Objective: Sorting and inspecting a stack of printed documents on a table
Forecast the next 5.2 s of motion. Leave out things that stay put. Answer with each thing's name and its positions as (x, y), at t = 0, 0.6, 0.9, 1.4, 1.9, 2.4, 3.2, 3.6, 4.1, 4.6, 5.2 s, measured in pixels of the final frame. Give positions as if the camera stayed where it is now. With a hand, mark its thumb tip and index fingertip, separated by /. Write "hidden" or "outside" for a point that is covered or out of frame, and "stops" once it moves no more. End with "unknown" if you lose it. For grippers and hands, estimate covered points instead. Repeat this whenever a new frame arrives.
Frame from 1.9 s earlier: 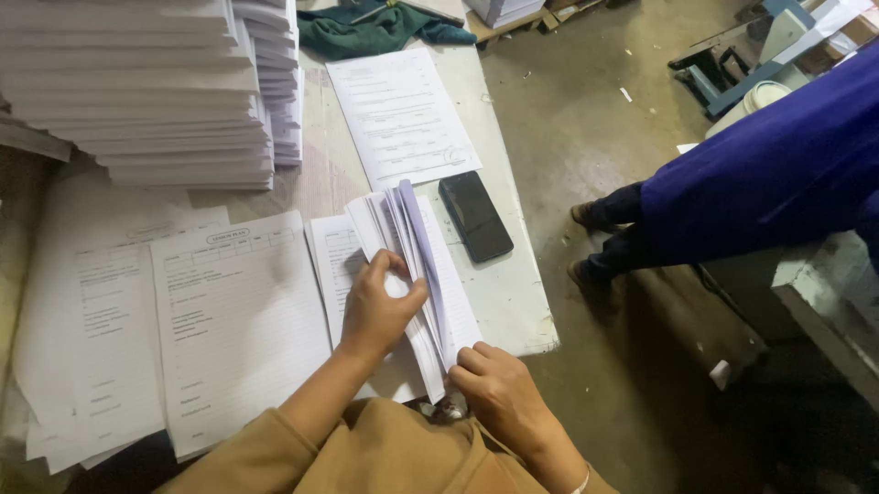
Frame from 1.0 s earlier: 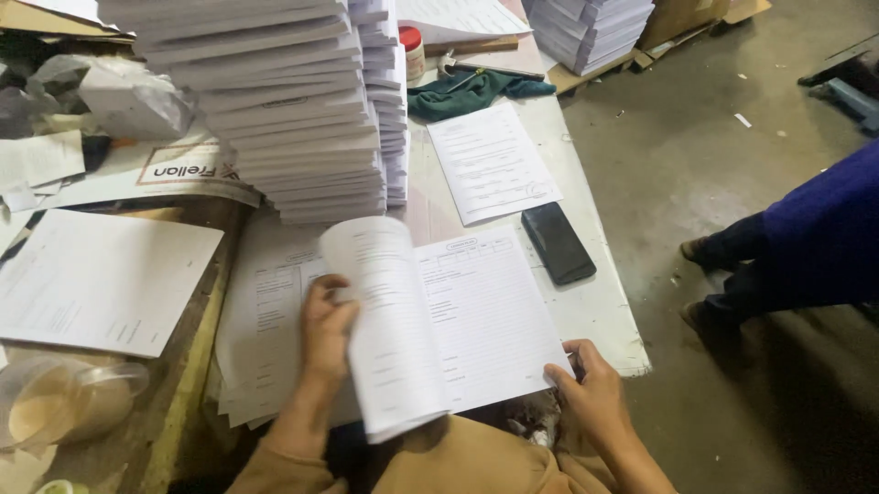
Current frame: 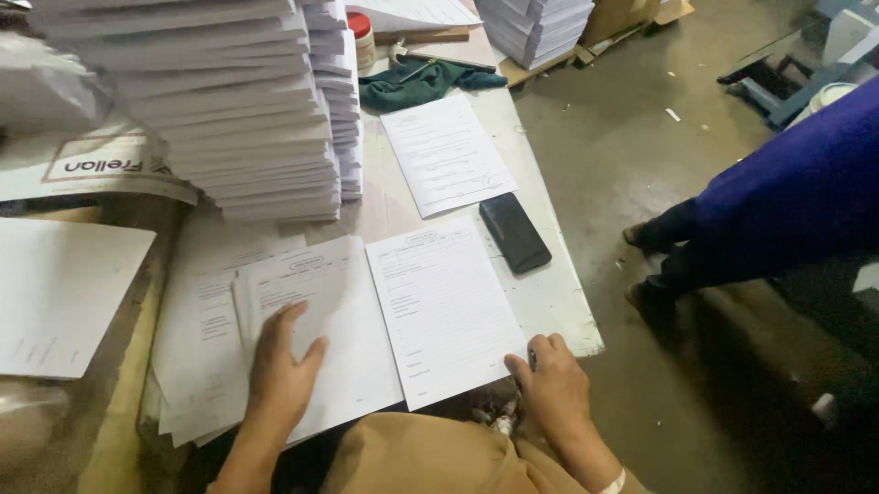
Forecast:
left hand: (320, 340)/(302, 307) (468, 294)/(472, 287) (466, 293)/(469, 287) (460, 287)/(464, 278) (467, 280)/(447, 255) (476, 294)/(433, 242) (475, 294)/(436, 244) (474, 291)/(435, 244) (474, 291)/(437, 245) (474, 291)/(437, 245) (458, 293)/(425, 234)
right hand: (510, 358)/(533, 361) (509, 361)/(534, 365) (511, 350)/(534, 363) (496, 357)/(526, 363) (494, 365)/(517, 371) (503, 368)/(517, 381) (499, 362)/(511, 378) (497, 363)/(517, 378) (496, 362)/(519, 379) (498, 362)/(518, 378) (498, 354)/(527, 368)

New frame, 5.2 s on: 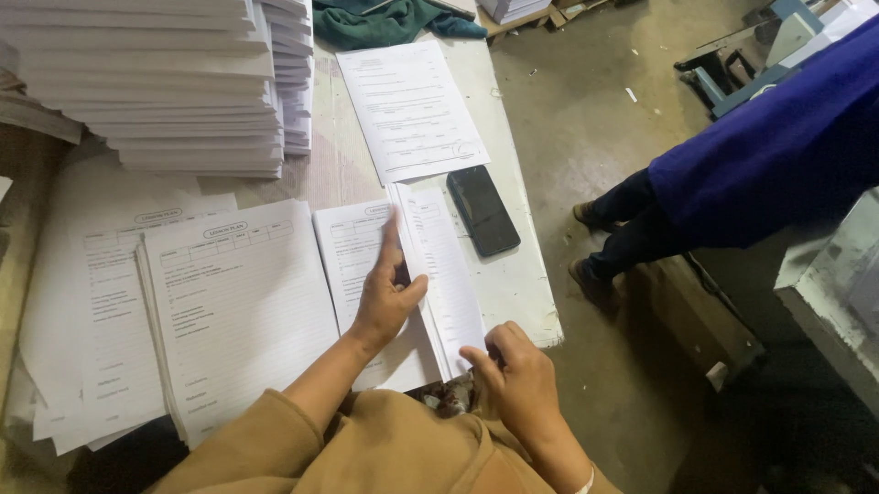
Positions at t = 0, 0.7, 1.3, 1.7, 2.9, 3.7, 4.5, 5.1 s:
left hand: (425, 280)/(390, 209) (443, 284)/(413, 273) (440, 278)/(414, 274) (437, 276)/(417, 270) (441, 280)/(416, 269) (427, 279)/(392, 225) (441, 281)/(413, 267) (439, 278)/(415, 267)
right hand: (465, 348)/(494, 362) (487, 366)/(481, 382) (483, 360)/(483, 381) (469, 359)/(483, 379) (476, 363)/(477, 380) (462, 358)/(486, 372) (467, 361)/(475, 379) (459, 361)/(475, 379)

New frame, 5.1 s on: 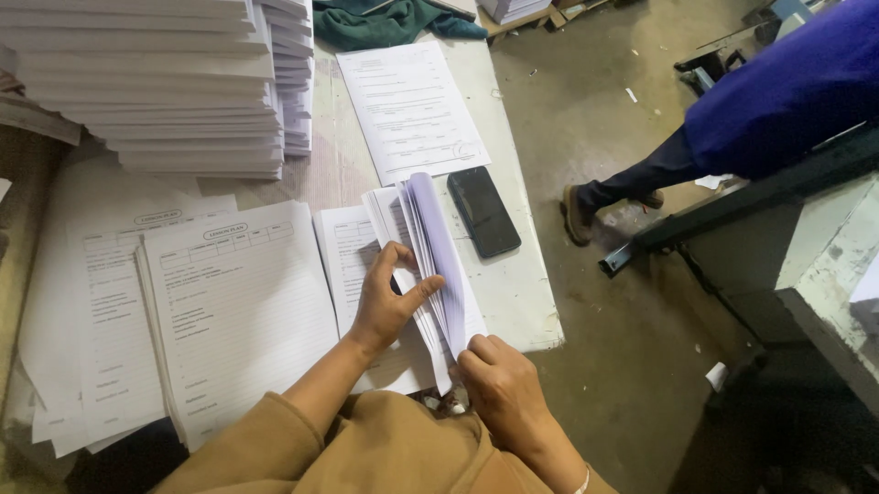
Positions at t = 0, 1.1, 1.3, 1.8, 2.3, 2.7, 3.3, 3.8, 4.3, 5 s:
sheaf of printed forms: (239, 317) (239, 317) (239, 317) (239, 317) (239, 317) (239, 317) (239, 317) (239, 317) (243, 320) (209, 291)
left hand: (441, 279)/(416, 268) (443, 284)/(421, 271) (443, 283)/(420, 272) (441, 280)/(419, 273) (441, 278)/(419, 271) (439, 279)/(419, 272) (422, 275)/(413, 275) (312, 288)/(286, 281) (153, 345)/(131, 309) (78, 348)/(71, 329)
right hand: (461, 362)/(477, 381) (464, 362)/(475, 378) (463, 361)/(474, 379) (459, 360)/(475, 377) (457, 361)/(478, 376) (461, 360)/(481, 376) (454, 369)/(485, 381) (447, 390)/(460, 386) (297, 452)/(250, 385) (275, 333)/(266, 319)

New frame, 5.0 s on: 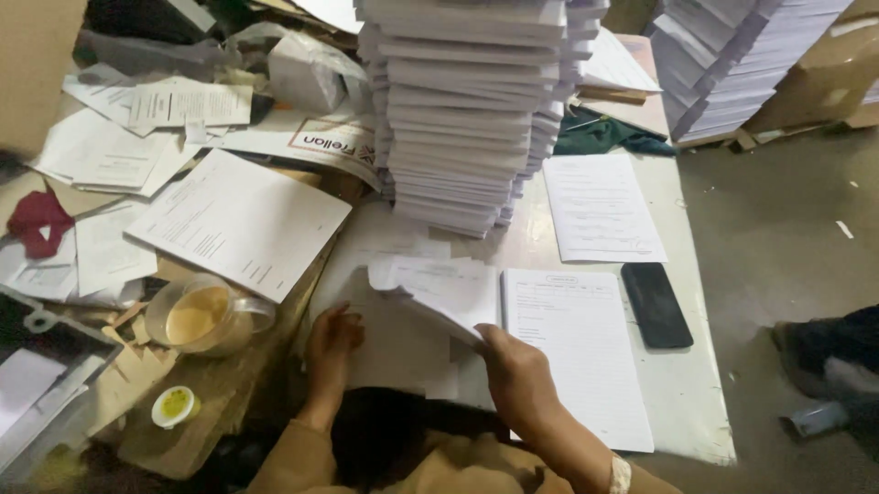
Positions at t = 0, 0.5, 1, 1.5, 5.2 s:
sheaf of printed forms: (437, 305) (548, 319) (615, 373) (628, 372) outside
left hand: (349, 319)/(345, 306) (467, 315)/(470, 297) (535, 331)/(538, 318) (533, 326)/(543, 305) outside
right hand: (483, 346)/(480, 333) (643, 354)/(639, 334) (716, 395)/(718, 371) (745, 402)/(770, 369) unknown

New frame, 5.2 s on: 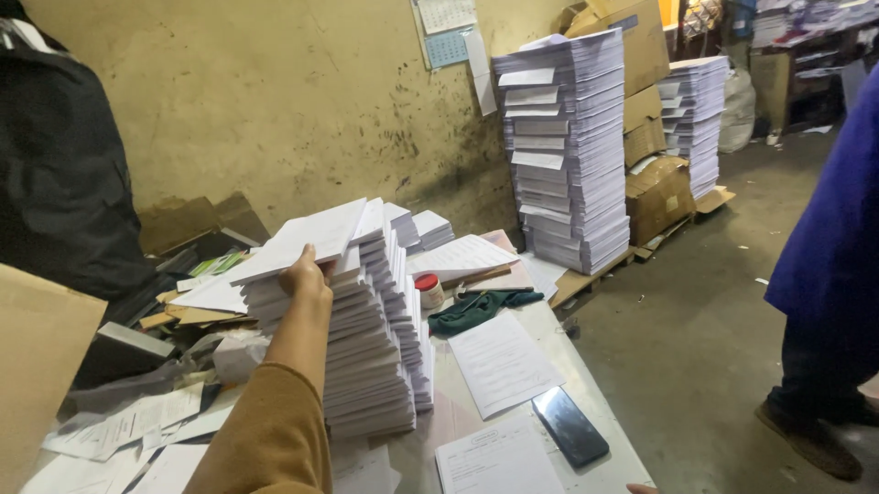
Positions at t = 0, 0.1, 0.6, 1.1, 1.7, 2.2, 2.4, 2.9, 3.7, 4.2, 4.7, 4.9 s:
sheaf of printed forms: (302, 242) (303, 242) (302, 249) (296, 269) (296, 269) hidden hidden hidden hidden hidden hidden hidden
stack of printed forms: (499, 462) (499, 462) (499, 462) (499, 462) (499, 462) (499, 462) (499, 462) (499, 462) outside outside stops
left hand: (308, 242)/(293, 263) (306, 240)/(296, 261) (291, 260)/(305, 270) (321, 298)/(336, 301) (509, 489)/(509, 482) outside/(513, 490) outside/(513, 493) outside/(512, 493) (506, 492)/(508, 490) (497, 492)/(481, 456) outside/(482, 456) outside/(481, 456)

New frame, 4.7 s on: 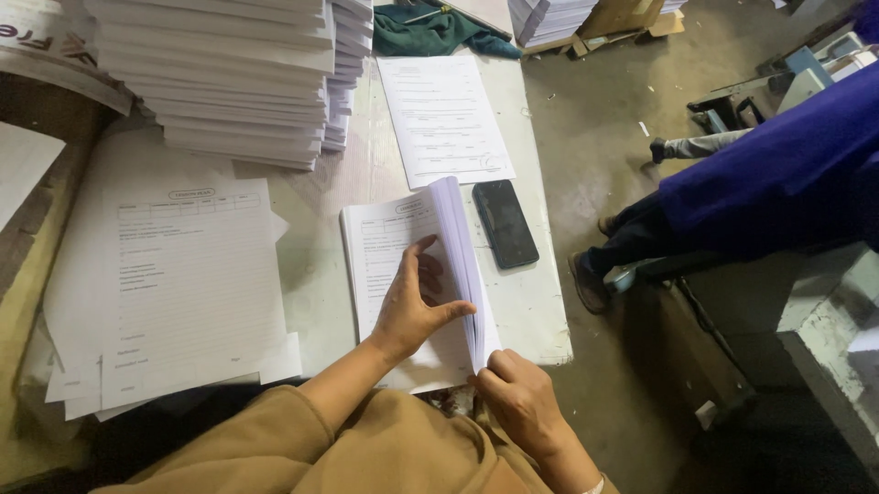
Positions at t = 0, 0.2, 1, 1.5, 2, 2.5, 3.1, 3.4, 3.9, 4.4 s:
left hand: (472, 309)/(432, 239) (471, 306)/(431, 239) (469, 301)/(433, 241) (468, 298)/(433, 240) (451, 295)/(400, 223) (465, 292)/(449, 288) (469, 297)/(443, 292) (467, 294)/(437, 295) (454, 287)/(455, 282) (435, 289)/(452, 258)
right hand: (480, 369)/(489, 389) (478, 370)/(493, 389) (476, 371)/(495, 388) (479, 369)/(500, 390) (476, 370)/(509, 379) (493, 373)/(502, 387) (491, 370)/(498, 391) (491, 370)/(501, 391) (482, 365)/(501, 385) (478, 362)/(496, 379)

